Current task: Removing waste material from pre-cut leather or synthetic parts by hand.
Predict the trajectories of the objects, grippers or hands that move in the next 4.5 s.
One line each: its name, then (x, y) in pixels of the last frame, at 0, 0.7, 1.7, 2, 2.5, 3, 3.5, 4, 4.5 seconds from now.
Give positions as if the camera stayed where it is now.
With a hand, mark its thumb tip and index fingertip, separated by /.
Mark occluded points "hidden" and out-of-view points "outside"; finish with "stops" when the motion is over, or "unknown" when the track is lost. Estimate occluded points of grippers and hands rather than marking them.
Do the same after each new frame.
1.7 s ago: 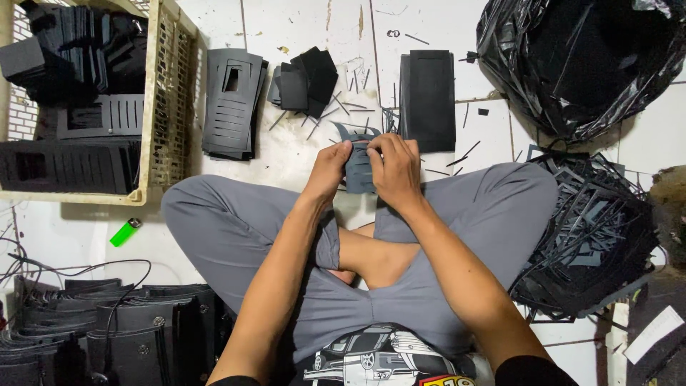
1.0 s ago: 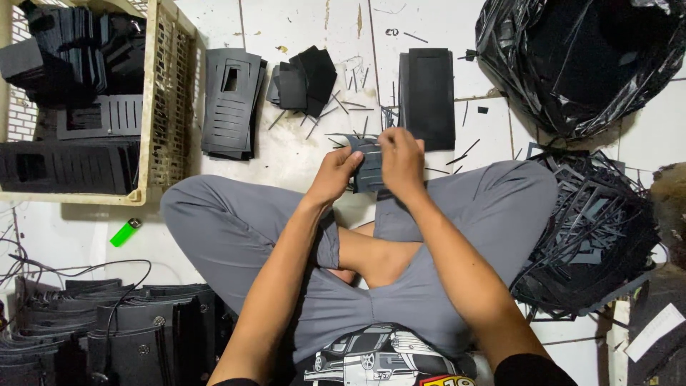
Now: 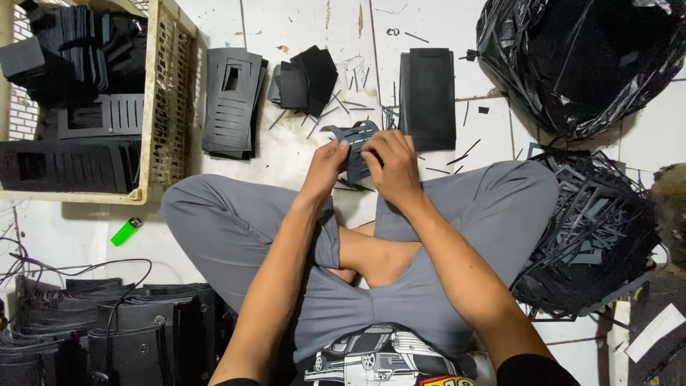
black slotted leather wallet panel: (357, 148) (358, 143) (360, 143) (353, 139) (349, 137) (350, 134) (369, 139) (358, 155) (297, 145)
left hand: (345, 145)/(354, 149) (350, 138)/(358, 141) (349, 132)/(357, 140) (343, 132)/(354, 131) (337, 135)/(346, 133) (346, 144)/(348, 134) (356, 157)/(370, 148) (338, 146)/(344, 142) (273, 140)/(273, 116)
right hand: (361, 151)/(363, 151) (390, 137)/(390, 129) (396, 132)/(396, 128) (364, 151)/(364, 145) (355, 156)/(355, 150) (380, 138)/(379, 140) (362, 150)/(363, 145) (366, 172)/(362, 166) (312, 149)/(314, 134)

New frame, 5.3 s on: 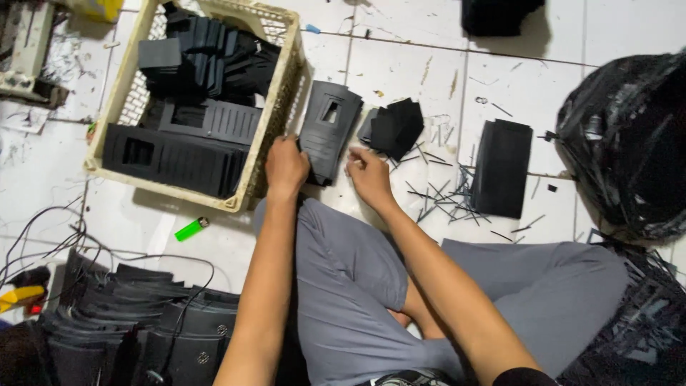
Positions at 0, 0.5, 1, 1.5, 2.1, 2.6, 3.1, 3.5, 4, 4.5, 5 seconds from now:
black slotted leather wallet panel: (504, 169) (504, 169) (501, 165) (500, 157) (433, 191) (442, 197) (439, 197) (430, 192) (439, 197) (439, 201) (439, 206)
left hand: (303, 155)/(295, 140) (408, 185)/(416, 177) (433, 203)/(439, 197) (433, 206)/(439, 202) (429, 196)/(430, 190) (434, 195)/(437, 204) (439, 203)/(438, 211) (424, 193)/(428, 195) (440, 201)/(437, 201) (442, 208)/(434, 208) (439, 208)/(433, 212)
right hand: (348, 168)/(348, 151) (507, 203)/(520, 200) (494, 201)/(522, 197) (499, 190)/(509, 190) (452, 232)/(449, 208) (455, 212)/(457, 205) (462, 205)/(464, 196) (486, 203)/(486, 193) (463, 202)/(457, 204) (450, 217)/(457, 223) (450, 219)/(454, 224)

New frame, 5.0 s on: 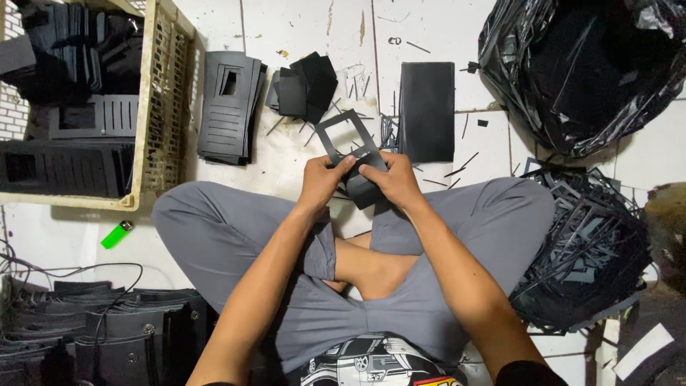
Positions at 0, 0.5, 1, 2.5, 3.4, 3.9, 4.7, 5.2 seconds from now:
black slotted leather wallet panel: (356, 159) (350, 152) (350, 150) (347, 147) (341, 146) (339, 139) (339, 138) (344, 141)
right hand: (359, 169)/(364, 173) (364, 165)/(366, 169) (362, 165)/(363, 163) (370, 162)/(369, 159) (370, 165)/(368, 165) (372, 157)/(369, 156) stops

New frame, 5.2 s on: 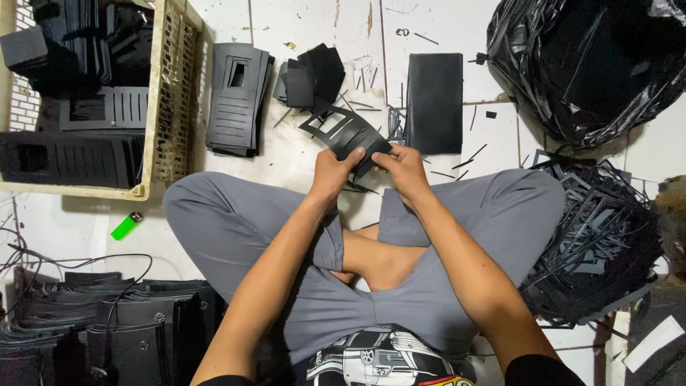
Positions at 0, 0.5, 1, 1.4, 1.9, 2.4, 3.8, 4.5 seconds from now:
left hand: (366, 149)/(361, 153) (366, 149)/(364, 156) (362, 148)/(360, 156) (352, 143)/(355, 146) (345, 142)/(349, 146) (350, 145)/(358, 155) (344, 146)/(346, 157) (345, 148)/(350, 147)
right hand: (375, 155)/(374, 154) (374, 158)/(375, 160) (375, 155)/(372, 158) (376, 154)/(371, 148) (357, 154)/(359, 141) (374, 150)/(381, 136) (357, 153)/(359, 138) (412, 134)/(409, 140)

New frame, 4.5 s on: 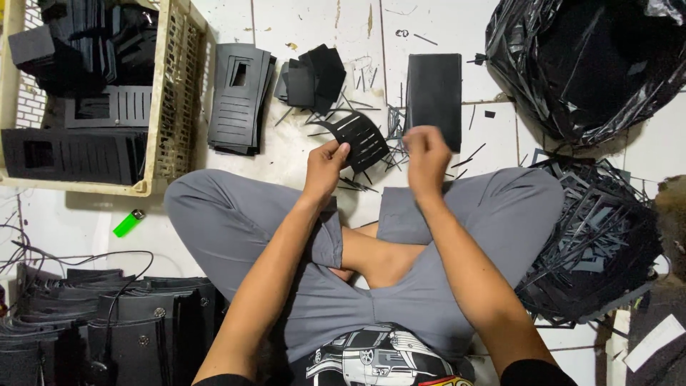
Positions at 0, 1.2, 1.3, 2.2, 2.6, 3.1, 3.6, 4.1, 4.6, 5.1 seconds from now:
black slotted leather wallet panel: (356, 138) (362, 147) (365, 149) (349, 132) (239, 103) stops
left hand: (345, 147)/(350, 146) (358, 156)/(366, 147) (357, 155)/(366, 147) (328, 150)/(329, 135) (211, 121)/(201, 101) (248, 127)/(246, 113) (399, 155)/(405, 145) (393, 145)/(400, 140) (389, 148)/(396, 143) (382, 146)/(390, 140)
right hand: (411, 132)/(408, 138) (367, 144)/(366, 136) (390, 132)/(381, 140) (367, 152)/(374, 123) (264, 116)/(267, 87) (402, 151)/(397, 145) (427, 141)/(463, 127) (436, 137)/(462, 123) (436, 134)/(469, 121) (463, 113)/(463, 112)

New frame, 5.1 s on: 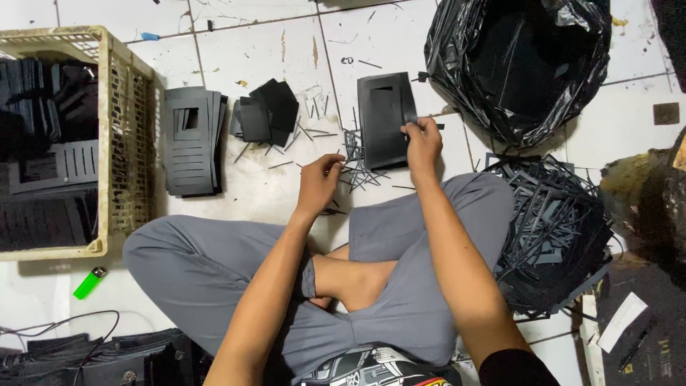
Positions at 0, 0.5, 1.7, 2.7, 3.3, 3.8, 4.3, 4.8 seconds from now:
black leather wallet panel with border: (387, 119) (374, 136) (323, 194) (329, 185) (319, 195) (317, 195) (318, 199) (326, 199)
small black rectangular leather cutout: hidden hidden (309, 184) (256, 115) stops
left hand: (337, 165)/(344, 159) (321, 151)/(340, 159) (290, 177)/(287, 161) (273, 144)/(282, 152) (321, 168)/(314, 185) (318, 175)/(304, 188) (322, 173)/(313, 186) (331, 181)/(323, 192)
right hand: (411, 125)/(411, 124) (414, 149)/(409, 144) (327, 176)/(327, 175) (345, 156)/(337, 154) (332, 168)/(328, 172) (337, 160)/(334, 182) (333, 163)/(330, 178) (347, 152)/(342, 168)

